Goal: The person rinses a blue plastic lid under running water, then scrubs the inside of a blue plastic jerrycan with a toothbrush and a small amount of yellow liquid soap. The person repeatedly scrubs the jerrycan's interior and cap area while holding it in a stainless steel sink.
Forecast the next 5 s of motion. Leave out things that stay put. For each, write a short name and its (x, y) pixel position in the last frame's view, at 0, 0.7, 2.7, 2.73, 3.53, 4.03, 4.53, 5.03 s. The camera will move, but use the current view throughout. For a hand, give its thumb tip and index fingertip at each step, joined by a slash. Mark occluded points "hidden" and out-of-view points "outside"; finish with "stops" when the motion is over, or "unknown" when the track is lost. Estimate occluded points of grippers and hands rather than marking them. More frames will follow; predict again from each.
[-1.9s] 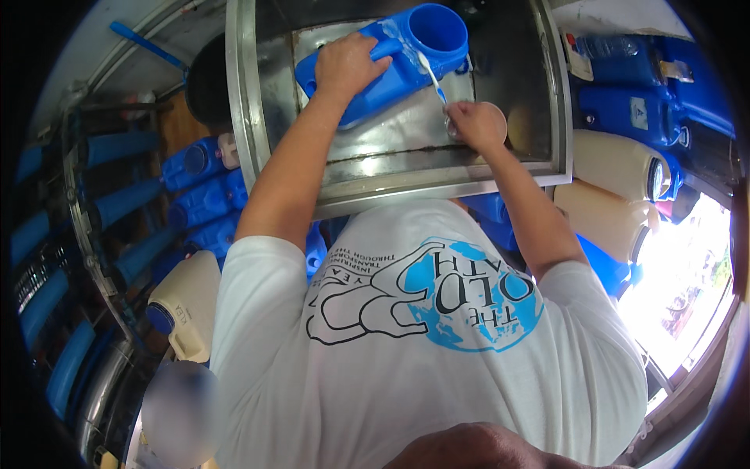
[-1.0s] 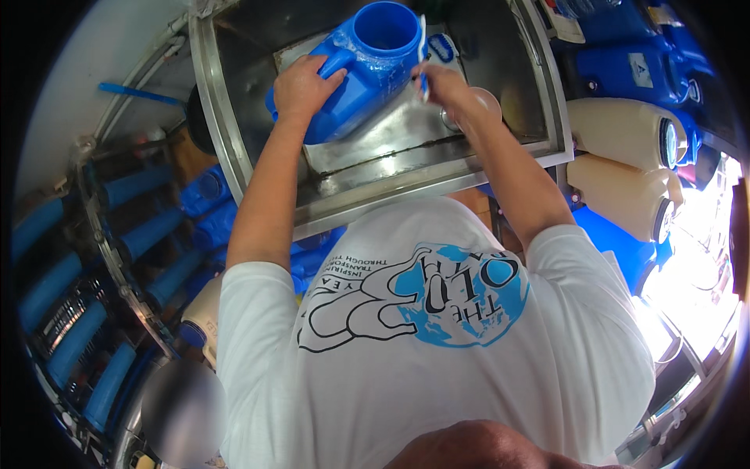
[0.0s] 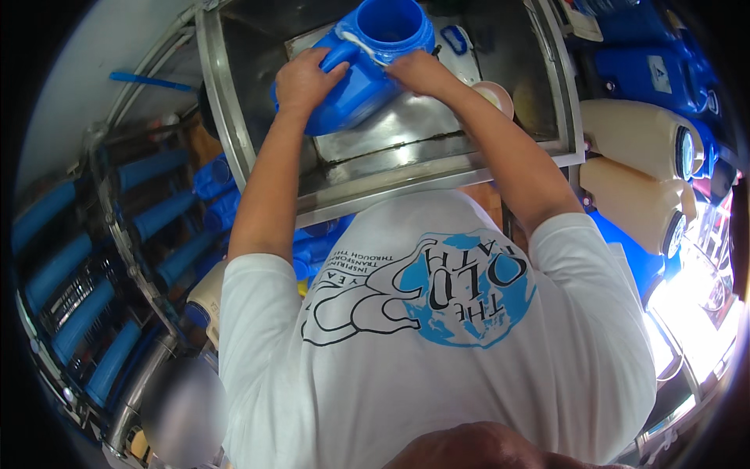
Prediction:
blue plastic jerrycan: (355, 68) (341, 77) (332, 84) (331, 84) (348, 85) (350, 90) (332, 79) (332, 70)
white and blue toothbrush: (373, 54) hidden (445, 73) (451, 80) (376, 55) (440, 12) (414, 32) (414, 52)
left hand: (349, 64)/(331, 48) (328, 127)/(326, 107) (329, 112)/(325, 93) (328, 108)/(323, 89) (354, 77)/(336, 62) (330, 96)/(331, 68) (305, 74)/(309, 51) (327, 44)/(316, 49)
right hand: (395, 73)/(407, 80) (488, 116)/(485, 113) (451, 80)/(458, 88) (456, 85)/(462, 94) (391, 63)/(410, 79) (462, 18)/(478, 25) (437, 38)/(453, 40) (486, 98)/(486, 96)

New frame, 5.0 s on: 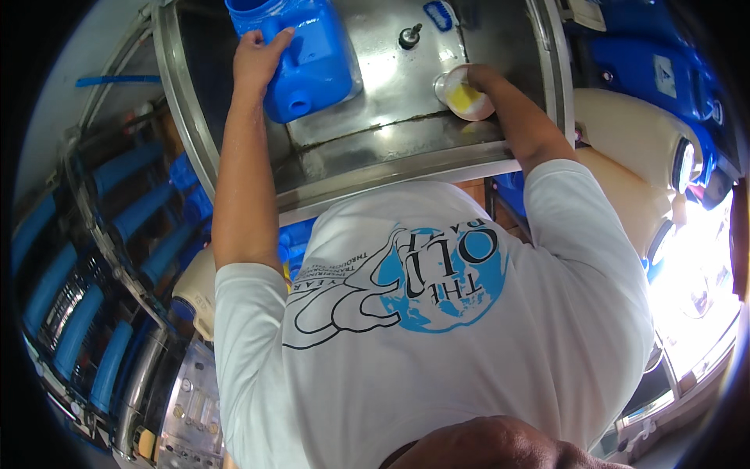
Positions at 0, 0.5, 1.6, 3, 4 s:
blue plastic jerrycan: (299, 56) (307, 61) (287, 41) (317, 46) (293, 35)
white and blue toothbrush: (389, 36) (388, 56) (356, 96) (381, 77) (393, 60)
left hand: (292, 29)/(281, 34) (290, 16)/(287, 19) (273, 6)/(281, 8) (304, 3)/(309, 3) (283, 3)/(287, 6)
right hand: (470, 78)/(470, 77) (424, 56)/(429, 55) (352, 91)/(349, 96) (395, 81)/(399, 79) (402, 76)/(409, 81)

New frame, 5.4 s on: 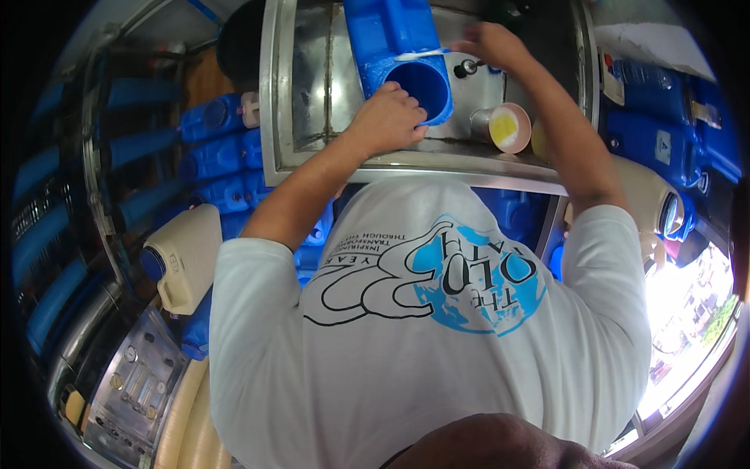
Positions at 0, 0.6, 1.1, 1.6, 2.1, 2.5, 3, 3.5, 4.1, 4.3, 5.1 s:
blue plastic jerrycan: (396, 56) (399, 59) (402, 48) (427, 52) (417, 44) (421, 33) (411, 43) (405, 45) stops
white and blue toothbrush: (431, 53) (442, 55) (480, 114) (442, 95) (519, 119) (512, 119) (505, 119) (480, 70) (478, 77) stops
left hand: (423, 130)/(414, 121) (420, 129)/(416, 122) (441, 112)/(431, 107) outside (406, 34)/(409, 6) (473, 65)/(476, 44) (472, 59)/(472, 38) (473, 64)/(456, 50) (475, 66)/(460, 51) (476, 65)/(461, 49) (465, 68)/(463, 46)
right hand: (446, 53)/(466, 48) (458, 53)/(477, 55) (490, 128)/(492, 143) (460, 100)/(472, 97) (531, 135)/(531, 133) (515, 129)/(512, 127) (515, 118)/(512, 120) (482, 89)/(477, 93) (479, 94)/(475, 100) (478, 96)/(473, 105) (480, 98)/(478, 98)

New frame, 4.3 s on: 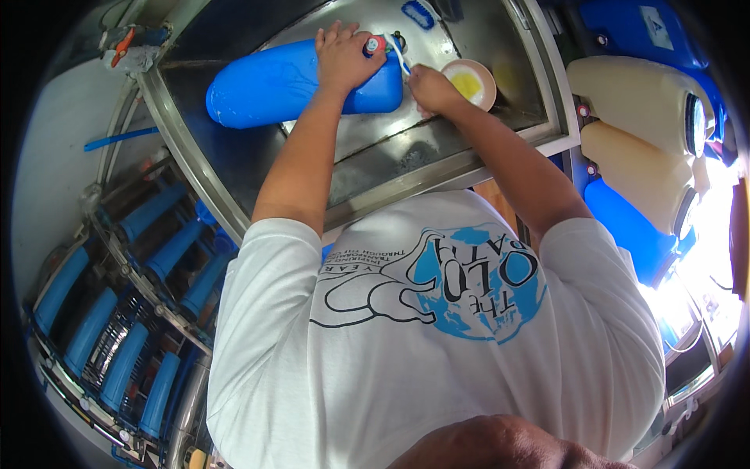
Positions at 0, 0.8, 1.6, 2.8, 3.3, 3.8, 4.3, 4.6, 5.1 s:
white and blue toothbrush: (401, 59) (396, 57) (397, 25) stops
white scrub brush with blue bristles: (418, 15) (418, 15) (415, 13) (462, 85) (406, 73) (414, 90) (414, 94) (409, 81) (390, 78)
left hand: (386, 48)/(365, 38) (380, 56)/(366, 34) (376, 67)/(369, 45) (377, 71)/(368, 56) (375, 59)/(371, 50) (381, 61)/(377, 56) (382, 64)/(374, 54) (379, 66)/(372, 56) (360, 67)/(358, 62)
right hand: (409, 79)/(411, 90) (412, 80)/(414, 77) (422, 13)/(425, 8) (456, 104)/(458, 98) (386, 57)/(404, 50) (398, 64)/(411, 58) (398, 65)/(408, 61) (394, 68)/(411, 64) (383, 74)/(392, 70)

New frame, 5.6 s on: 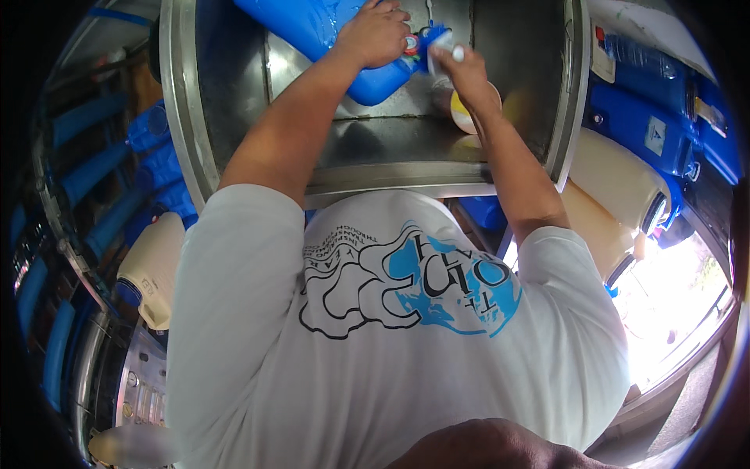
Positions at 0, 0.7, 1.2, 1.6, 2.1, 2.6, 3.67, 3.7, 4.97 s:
white scrub brush with blue bristles: (437, 50) (433, 69) (446, 71) (420, 89) (457, 92) (429, 78) (427, 31) (409, 33) (438, 53)
left hand: (404, 42)/(403, 34) (404, 39)/(404, 34) (410, 37)/(404, 32) (413, 38)/(406, 32) (419, 49)/(408, 36) (403, 49)/(407, 30) (380, 41)/(388, 30) (379, 40)/(386, 30) (409, 57)/(407, 41)
right hand: (425, 51)/(433, 54) (422, 54)/(428, 57) (442, 48)/(443, 58) (418, 63)/(423, 72) (450, 76)/(459, 84) (422, 55)/(431, 60) (435, 42)/(440, 42) (417, 45)/(428, 43) (431, 48)/(429, 51)

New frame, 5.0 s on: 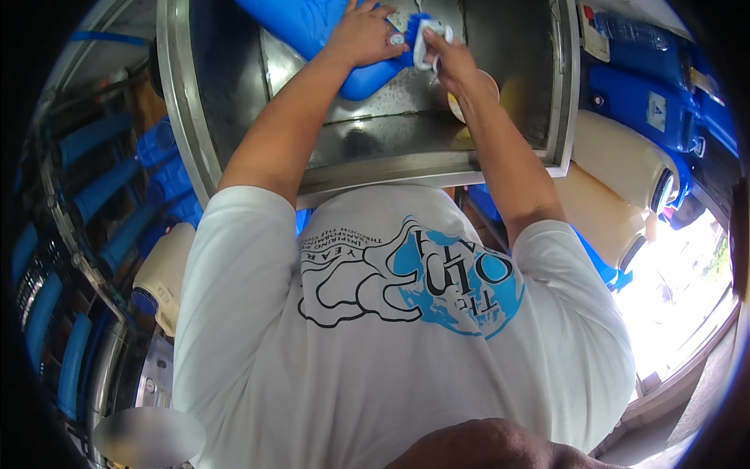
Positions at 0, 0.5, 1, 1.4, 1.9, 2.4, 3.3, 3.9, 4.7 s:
blue plastic jerrycan: (326, 30) (313, 31) (316, 28) (314, 28) (310, 29) (314, 30) (314, 20) (311, 32) (337, 38)
white scrub brush with blue bristles: (427, 42) (419, 41) (440, 64) (412, 38) (401, 40) (430, 42) (449, 26) (439, 19) (439, 19)
left hand: (400, 49)/(396, 34) (393, 35)/(392, 22) (396, 40)/(395, 25) (386, 30)/(386, 25) (379, 27)/(380, 24) (383, 30)/(384, 26) (381, 16)/outside (386, 55)/(384, 31) (385, 28)/(378, 3)
right hand: (421, 38)/(419, 41) (409, 44)/(415, 51) (428, 52)/(435, 57) (408, 36)/(410, 42) (397, 48)/(412, 44) (422, 33)/(426, 40) (436, 15)/(451, 2) (550, 14)/(558, 6) (419, 50)/(424, 40)

